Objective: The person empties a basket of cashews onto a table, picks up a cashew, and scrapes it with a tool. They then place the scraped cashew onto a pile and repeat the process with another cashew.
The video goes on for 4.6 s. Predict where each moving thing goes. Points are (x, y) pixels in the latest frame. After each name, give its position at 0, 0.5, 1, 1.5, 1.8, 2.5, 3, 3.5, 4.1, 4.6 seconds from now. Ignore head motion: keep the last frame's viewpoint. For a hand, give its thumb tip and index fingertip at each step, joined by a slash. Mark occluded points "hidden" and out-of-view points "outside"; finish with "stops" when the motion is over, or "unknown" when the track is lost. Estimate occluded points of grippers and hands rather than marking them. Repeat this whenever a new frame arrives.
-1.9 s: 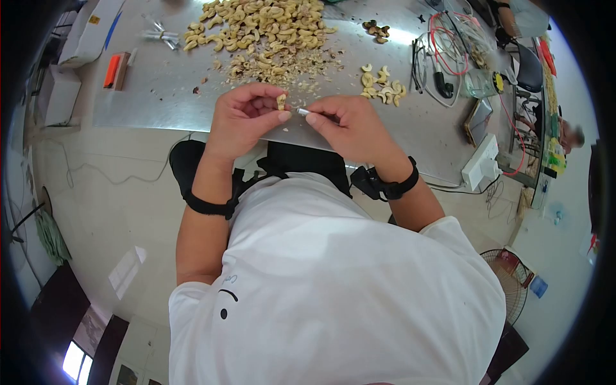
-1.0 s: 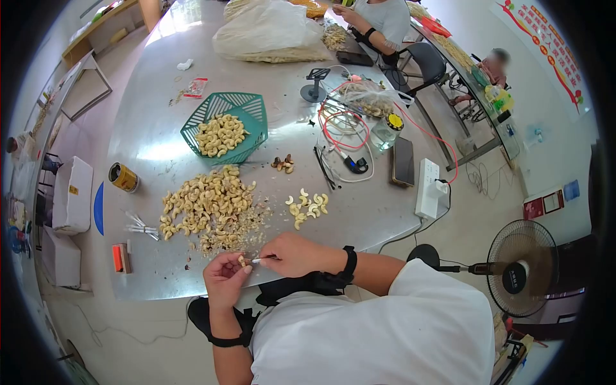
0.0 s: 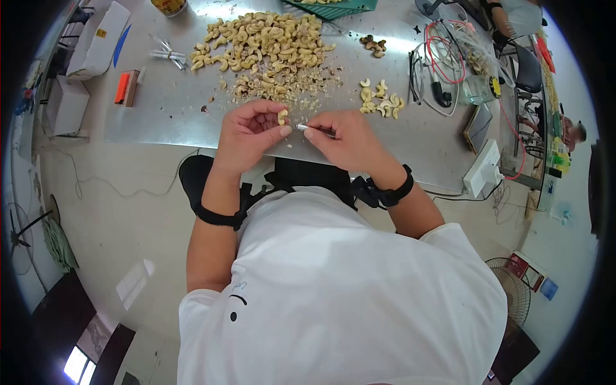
left hand: (286, 132)/(284, 108) (286, 132)/(284, 110) (286, 131)/(286, 110) (285, 130)/(285, 109) (285, 132)/(287, 110) (287, 135)/(289, 115) (287, 134)/(289, 113) (288, 135)/(291, 117) stops

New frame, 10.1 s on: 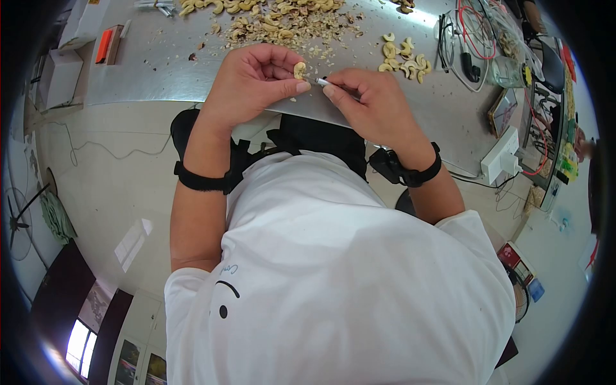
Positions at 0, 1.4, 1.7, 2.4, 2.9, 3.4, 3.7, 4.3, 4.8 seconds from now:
left hand: (302, 84)/(302, 64) (295, 79)/(294, 61) (289, 78)/(291, 60) (286, 77)/(293, 57) (292, 78)/(293, 56) stops
right hand: (330, 92)/(329, 87) (325, 88)/(327, 81) (323, 84)/(327, 76) (326, 82)/(328, 74) (326, 86)/(326, 77) (329, 82)/(332, 73) (324, 87)/(326, 80) stops

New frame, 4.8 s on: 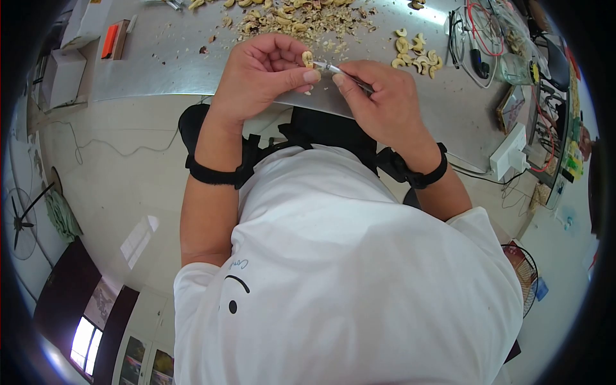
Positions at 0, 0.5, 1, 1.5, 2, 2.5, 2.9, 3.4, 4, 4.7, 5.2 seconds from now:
pale cashew nut: (308, 60) (308, 60) (309, 59) (307, 61) (309, 60) (308, 61) (308, 57) (309, 62) (309, 60) (305, 59) (291, 54)
silver scraping knife: (355, 81) (356, 77) (356, 78) (354, 79) (355, 80) (357, 78) (355, 77) (355, 78) (357, 77) (356, 78) (369, 74)
left hand: (309, 73)/(307, 51) (308, 71)/(308, 55) (312, 70)/(309, 51) (308, 72)/(307, 55) (308, 72)/(308, 52) (307, 69)/(308, 56) (305, 68)/(308, 51) (307, 70)/(311, 57) (306, 69)/(311, 57) (314, 70)/(307, 50) (308, 58)/(315, 41)
right hand: (340, 81)/(343, 74) (344, 76)/(346, 70) (342, 79)/(345, 72) (343, 77)/(346, 71) (343, 79)/(345, 74) (343, 77)/(345, 69) (341, 78)/(343, 70) (343, 77)/(345, 70) (344, 76)/(347, 71) (346, 78)/(348, 71) (356, 69)/(354, 65)

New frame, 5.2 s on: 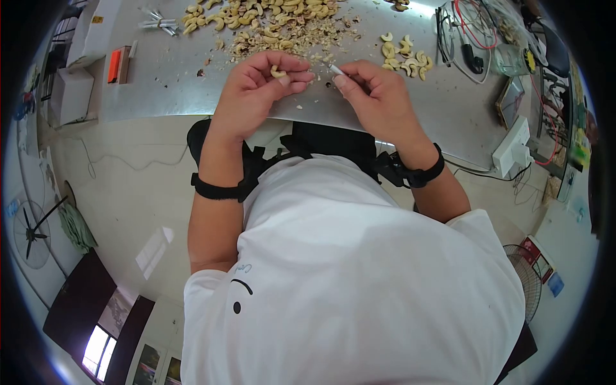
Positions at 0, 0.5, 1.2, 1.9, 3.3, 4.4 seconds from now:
pale cashew nut: (277, 72) (278, 74) (291, 78) (292, 80) (297, 76) (295, 83)
silver scraping knife: (353, 84) (354, 85) (362, 74) (354, 63) (359, 68) (354, 67)
left hand: (294, 75)/(299, 57) (293, 78)/(292, 68) (295, 90)/(283, 72) (299, 89)/(288, 76) (298, 85)/(289, 73) (304, 98)/(296, 76)
right hand: (340, 81)/(339, 76) (347, 80)/(332, 63) (336, 77)/(327, 66) (316, 75)/(314, 62) (316, 78)/(319, 66) (313, 80)/(315, 72)

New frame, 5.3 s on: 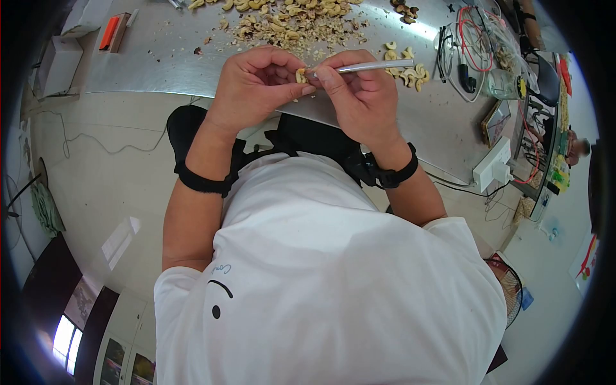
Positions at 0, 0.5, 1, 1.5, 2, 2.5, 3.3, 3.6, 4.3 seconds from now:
silver scraping knife: (364, 67) (366, 70) (363, 73) (360, 79) (361, 82) (363, 79) (367, 70) (366, 73) (364, 84)
left hand: (308, 90)/(304, 69) (307, 90)/(305, 71) (309, 87)/(305, 69) (308, 85)/(302, 67) (309, 80)/(298, 67) (306, 78)/(299, 64) (314, 82)/(306, 67) (311, 79)/(303, 64) (309, 76)/(301, 60)
right hand: (320, 73)/(324, 71) (321, 76)/(325, 73) (318, 79)/(324, 73) (319, 80)/(322, 78) (319, 82)/(325, 76) (321, 77)/(327, 73) (330, 64)/(337, 68) (330, 68)/(335, 68) (324, 78)/(332, 71)

